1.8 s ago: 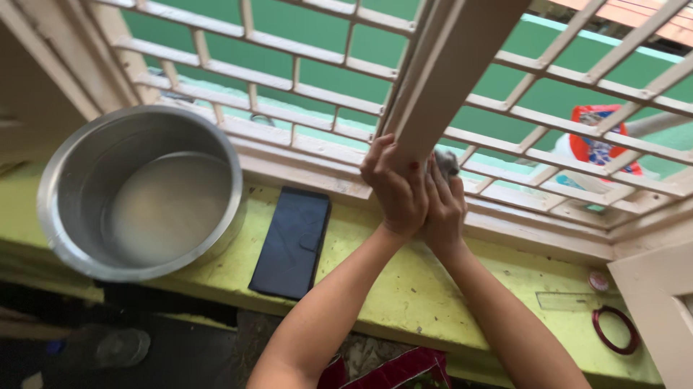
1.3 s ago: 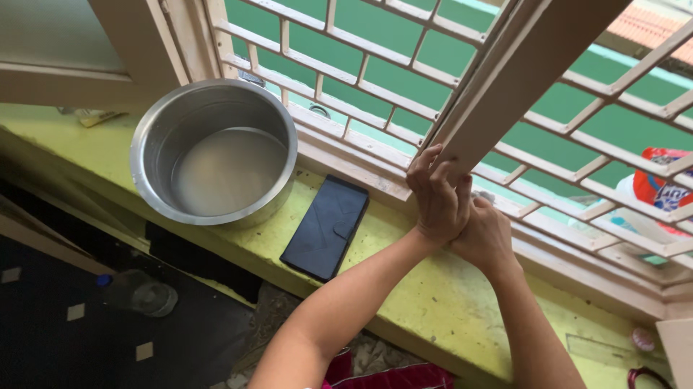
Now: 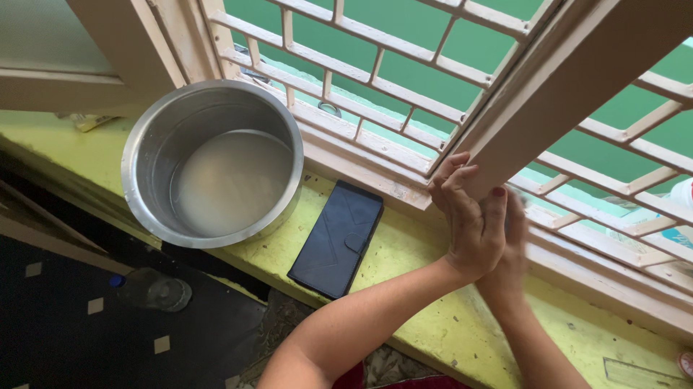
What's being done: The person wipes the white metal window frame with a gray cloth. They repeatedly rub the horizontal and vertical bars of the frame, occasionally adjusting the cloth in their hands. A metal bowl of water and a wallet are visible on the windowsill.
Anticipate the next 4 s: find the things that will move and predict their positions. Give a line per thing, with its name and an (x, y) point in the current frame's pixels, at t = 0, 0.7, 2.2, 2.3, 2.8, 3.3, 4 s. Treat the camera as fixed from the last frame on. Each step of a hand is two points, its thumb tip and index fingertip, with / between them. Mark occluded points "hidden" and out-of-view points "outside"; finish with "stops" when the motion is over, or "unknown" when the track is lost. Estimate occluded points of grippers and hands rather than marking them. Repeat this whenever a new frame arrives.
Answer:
gray cloth: (515, 201) hidden (491, 256) (492, 256) (505, 241) (484, 225) (485, 223)
left hand: (497, 192)/(474, 166) (479, 179)/(477, 170) (461, 167)/(471, 160) stops
right hand: (468, 225)/(498, 188) (478, 249)/(477, 241) (487, 247)/(483, 204) (489, 248)/(481, 204) (506, 222)/(528, 232) (486, 208)/(486, 207) (495, 202)/(495, 204)

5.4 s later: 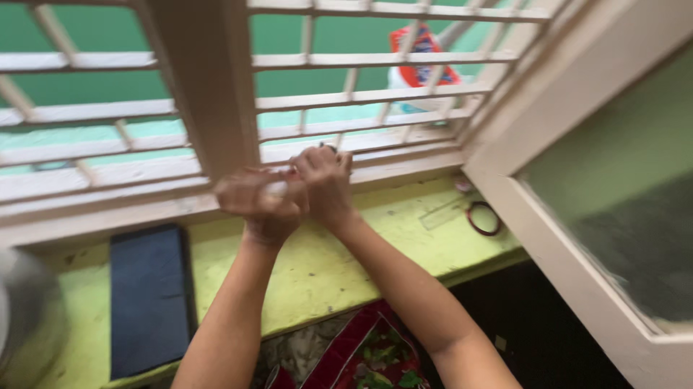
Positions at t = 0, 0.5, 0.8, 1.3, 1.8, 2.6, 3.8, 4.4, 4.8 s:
gray cloth: (328, 151) (337, 180) (335, 186) (337, 189) (337, 190) (342, 186) (342, 194) (261, 171) (263, 175)
left hand: (298, 173)/(296, 169) (270, 174)/(260, 174) (268, 178)/(250, 178) (258, 180)/(236, 181) (255, 185)/(237, 185) (277, 195)/(248, 182) (318, 205)/(297, 176) (311, 214)/(312, 214) (334, 240)/(333, 240)
right hand: (288, 174)/(296, 168) (333, 195)/(330, 180) (332, 207)/(331, 189) (335, 211)/(329, 192) (335, 214)/(327, 194) (338, 213)/(329, 197) (337, 198)/(352, 186) (269, 176)/(261, 166) (262, 177)/(249, 170)

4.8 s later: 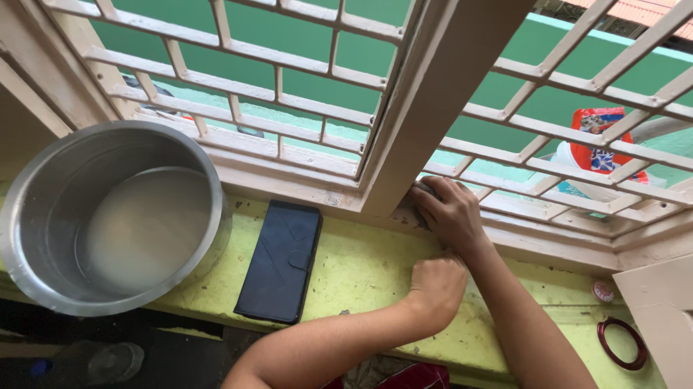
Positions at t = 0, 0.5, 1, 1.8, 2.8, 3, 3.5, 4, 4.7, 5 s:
gray cloth: (421, 197) (427, 200) (457, 199) (499, 216) (552, 226) (502, 219) (564, 230) (543, 239) (587, 240) (520, 233)
left hand: (447, 282)/(446, 282) (471, 272)/(471, 271) (471, 284)/(458, 288) (482, 285)/(468, 285) (477, 279)/(463, 286) (473, 287)/(459, 294) (481, 286)/(469, 289) (478, 284)/(471, 287) (477, 284)/(469, 290) (480, 286)/(459, 298)
right hand: (418, 198)/(411, 187) (438, 202)/(442, 201) (461, 198)/(463, 185) (509, 226)/(497, 210) (550, 225)/(556, 231) (503, 233)/(504, 219) (552, 235)/(580, 214) (503, 252)/(524, 225) (578, 225)/(629, 235) (492, 241)/(520, 226)

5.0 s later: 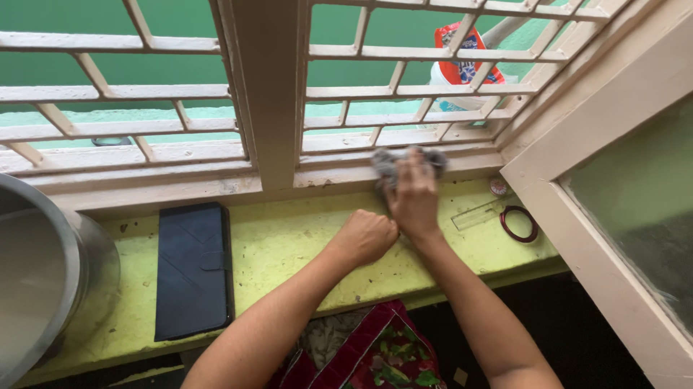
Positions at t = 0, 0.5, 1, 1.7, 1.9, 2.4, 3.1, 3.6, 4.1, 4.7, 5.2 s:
gray cloth: (405, 164) (459, 167) (387, 167) (317, 170) (306, 172) (310, 161) (314, 161) (318, 165) (317, 155) (321, 145) (397, 154)
left hand: (388, 224)/(373, 241) (402, 233)/(386, 248) (418, 256)/(403, 256) (416, 256)/(410, 256) (418, 255)/(409, 252) (412, 244)/(403, 248) (417, 246)/(408, 247) (420, 248)/(413, 249) (427, 253)/(419, 252) (355, 167)/(348, 172) (347, 172)/(346, 156)
right hand: (385, 180)/(403, 159) (450, 184)/(459, 158) (375, 192)/(380, 172) (329, 158)/(312, 140) (318, 165)/(303, 144) (325, 171)/(303, 158) (314, 156)/(311, 135) (319, 156)/(312, 132) (292, 130)/(300, 140) (307, 157)/(300, 135) (391, 181)/(383, 158)

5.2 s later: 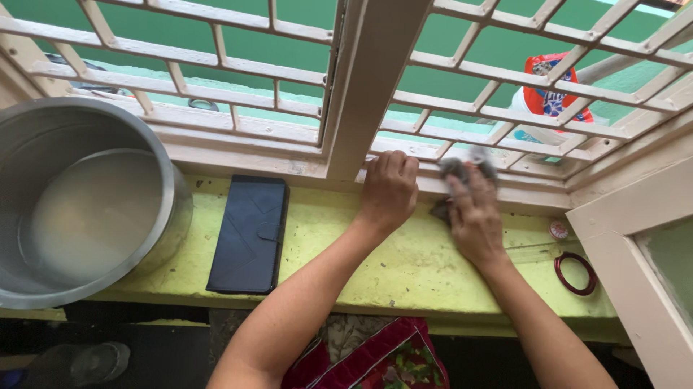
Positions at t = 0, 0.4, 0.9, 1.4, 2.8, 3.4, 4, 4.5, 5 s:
gray cloth: (463, 175) (460, 178) (452, 173) (484, 176) (468, 135) (433, 145) (450, 136) stops
left hand: (410, 181)/(413, 166) (412, 186)/(415, 174) (411, 189)/(414, 179) (409, 194)/(417, 182) (413, 191)/(419, 177) (411, 195)/(418, 182) (414, 198)/(418, 192) (424, 193)/(426, 189) (421, 194)/(424, 192)
right hand: (451, 200)/(448, 176) (454, 144)/(455, 136) (454, 143)/(453, 139) (471, 196)/(471, 173) (432, 148)/(455, 123) (411, 147)/(423, 140) (425, 168)/(437, 133) (417, 152)/(436, 122) (428, 143)/(436, 121)

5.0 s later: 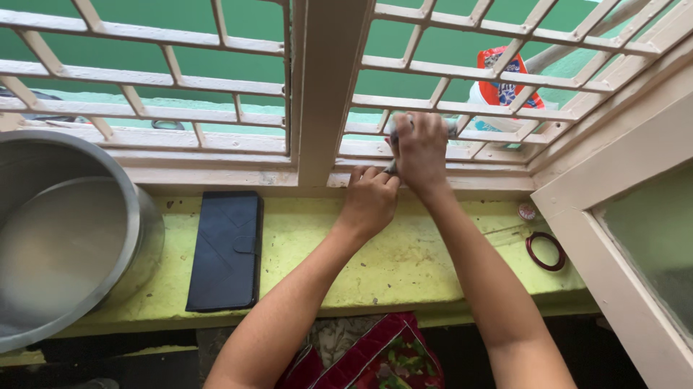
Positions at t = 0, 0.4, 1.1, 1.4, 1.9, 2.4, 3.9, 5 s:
gray cloth: (409, 134) (436, 137) (463, 145) (458, 148) (472, 133) (439, 152) (407, 136) (345, 142)
left hand: (390, 190)/(393, 188) (390, 193)/(391, 192) (388, 198)/(391, 199) (388, 200)/(391, 201) (390, 200)/(392, 202) (395, 212)/(396, 190) (333, 155)/(326, 126) (271, 122)/(262, 81)
right hand: (392, 139)/(397, 117) (432, 170)/(418, 141) (437, 150)/(454, 128) (437, 142)/(455, 127) (457, 150)/(469, 126) (420, 173)/(431, 139) (409, 143)/(417, 116) (335, 150)/(345, 127)

